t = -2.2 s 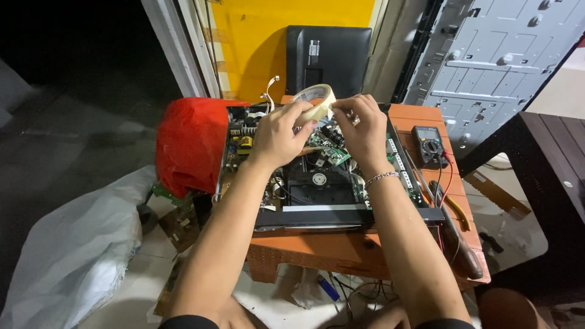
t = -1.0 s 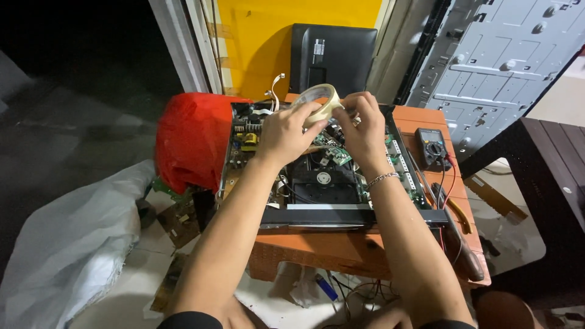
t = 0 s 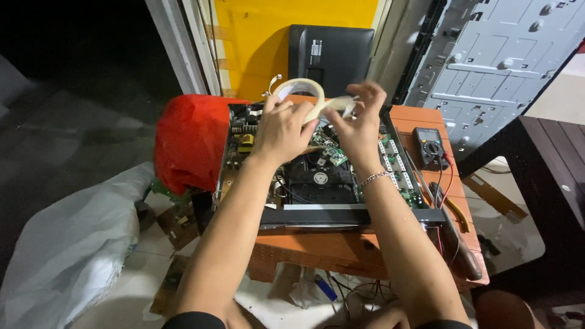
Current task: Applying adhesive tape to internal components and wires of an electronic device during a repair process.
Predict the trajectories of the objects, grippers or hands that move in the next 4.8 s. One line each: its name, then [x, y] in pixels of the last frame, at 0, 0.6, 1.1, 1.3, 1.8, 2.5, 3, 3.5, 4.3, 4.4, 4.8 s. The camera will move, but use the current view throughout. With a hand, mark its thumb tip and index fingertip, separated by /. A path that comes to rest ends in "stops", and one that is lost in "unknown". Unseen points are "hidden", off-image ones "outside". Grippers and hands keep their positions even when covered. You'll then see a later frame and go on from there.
roll of masking tape: [299, 98] [297, 102] [296, 105] [296, 114] [263, 102] [247, 128] [253, 131] stops
strip of masking tape: [336, 104] [329, 112] [327, 118] [329, 119] [366, 101] [358, 103] [357, 102] [344, 110] [337, 118] [338, 119] [340, 115]
small green circuit board: [330, 147] [330, 147] [330, 147] [330, 147] [330, 147] [330, 147] [334, 146] [332, 147] [324, 136] stops
thin white wire bundle: hidden hidden hidden hidden hidden [304, 117] [313, 133] [311, 136] [308, 131] stops
left hand: [316, 121]/[311, 111] [315, 123]/[305, 117] [317, 117]/[307, 121] [315, 111]/[309, 122] [287, 99]/[276, 104] [298, 110]/[291, 116] [312, 141]/[307, 146] [314, 146]/[305, 153] [311, 136]/[304, 135] stops
right hand: [329, 108]/[362, 89] [324, 113]/[324, 100] [316, 117]/[322, 116] [316, 114]/[321, 116] [360, 97]/[361, 94] [355, 103]/[354, 96] [353, 104]/[354, 94] [339, 116]/[341, 104] [335, 136]/[339, 113] [337, 135]/[338, 113] [338, 129]/[340, 106]

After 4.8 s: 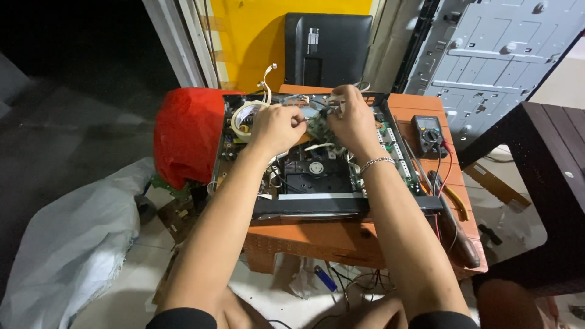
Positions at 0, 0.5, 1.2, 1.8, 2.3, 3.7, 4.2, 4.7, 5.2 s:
strip of masking tape: [336, 102] [346, 100] [339, 98] [341, 98] [335, 101] [335, 109] [327, 116] [324, 117] [322, 118]
small green circuit board: [321, 128] [321, 130] [321, 130] [330, 139] [336, 139] [323, 136] stops
thin white wire bundle: [306, 119] [307, 115] [305, 109] [319, 135] [323, 135] [312, 122] [311, 120] [312, 120] [306, 122]
left hand: [305, 125]/[301, 124] [305, 115]/[302, 118] [301, 113]/[299, 113] [321, 140]/[312, 141] [328, 142]/[322, 142] [309, 127]/[310, 130] stops
right hand: [335, 118]/[336, 93] [346, 102]/[341, 96] [340, 102]/[344, 75] [333, 99]/[334, 96] [332, 105]/[328, 91] [330, 111]/[325, 103] [326, 122]/[326, 98] [322, 126]/[323, 102] [329, 123]/[332, 95]

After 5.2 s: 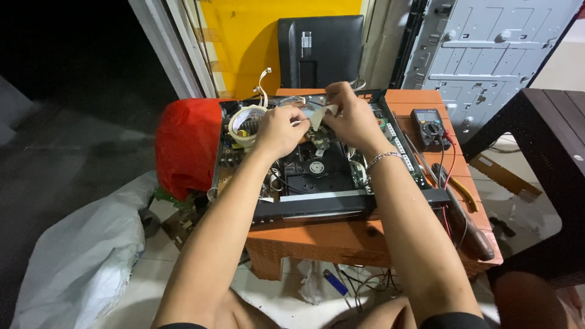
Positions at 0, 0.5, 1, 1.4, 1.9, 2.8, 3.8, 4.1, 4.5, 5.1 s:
strip of masking tape: [319, 116] [309, 121] [316, 119] [313, 125] [321, 117] [312, 124] [311, 129] [308, 134] [308, 134] [314, 116]
right hand: [327, 121]/[328, 92] [324, 119]/[319, 120] [328, 111]/[323, 97] [323, 122]/[321, 108] [337, 107]/[337, 102] [313, 130]/[320, 125] [313, 129]/[320, 125] [314, 126]/[320, 123] [315, 131]/[315, 122] [318, 118]/[320, 118]

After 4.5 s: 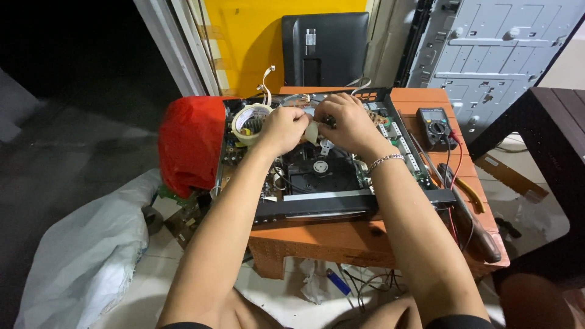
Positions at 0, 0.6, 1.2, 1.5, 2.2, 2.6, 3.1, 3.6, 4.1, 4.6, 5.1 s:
strip of masking tape: [312, 133] [317, 114] [321, 107] [321, 104] [314, 109] [312, 111] [315, 115] [312, 128] [311, 125] [320, 106] [312, 107]
left hand: [310, 121]/[308, 130] [309, 117]/[306, 131] [317, 119]/[316, 123] [318, 120]/[314, 124] [306, 113]/[306, 126] [303, 112]/[304, 123] [314, 115]/[314, 115] [309, 119]/[311, 125] [304, 116]/[310, 120] [314, 115]/[316, 117] [309, 114]/[306, 132]
right hand: [318, 130]/[319, 120] [321, 117]/[323, 116] [325, 109]/[328, 114] [324, 110]/[323, 107] [320, 125]/[324, 116] [319, 125]/[319, 119] [321, 120]/[323, 116] [321, 122]/[318, 120] [315, 132]/[315, 113] [323, 110]/[328, 106] [317, 116]/[322, 102]

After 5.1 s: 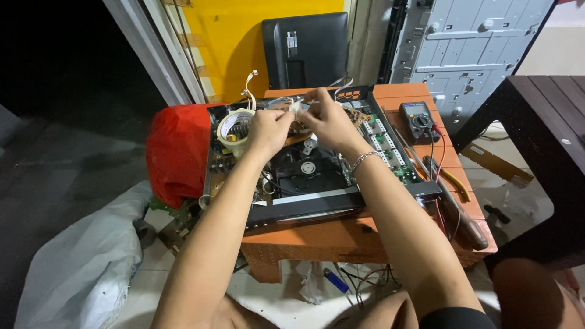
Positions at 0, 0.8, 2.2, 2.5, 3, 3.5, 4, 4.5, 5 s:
strip of masking tape: [295, 108] [298, 113] [301, 110] [298, 115] [291, 113] [293, 117] [295, 125] [293, 124] [295, 113]
left hand: [293, 115]/[291, 133] [296, 114]/[294, 124] [301, 119]/[298, 132] [292, 117]/[288, 135] [285, 114]/[283, 135] [286, 113]/[286, 114] [293, 116]/[290, 129] stops
right hand: [300, 116]/[305, 103] [301, 123]/[303, 120] [305, 103]/[309, 113] [301, 107]/[305, 105] [298, 126]/[297, 119] [297, 124]/[298, 120] [300, 122]/[301, 120] [300, 129]/[299, 117] [301, 115]/[305, 113]

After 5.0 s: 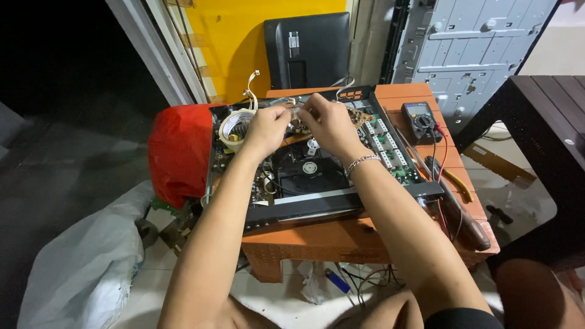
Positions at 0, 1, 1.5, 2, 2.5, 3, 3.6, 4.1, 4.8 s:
left hand: [291, 114]/[293, 126] [292, 115]/[292, 110] [286, 117]/[291, 127] [288, 116]/[294, 126] [290, 124]/[293, 118] [291, 119]/[293, 118] [293, 118]/[295, 118] [287, 117]/[286, 124] [293, 122]/[292, 125]
right hand: [301, 115]/[305, 113] [300, 122]/[300, 117] stops

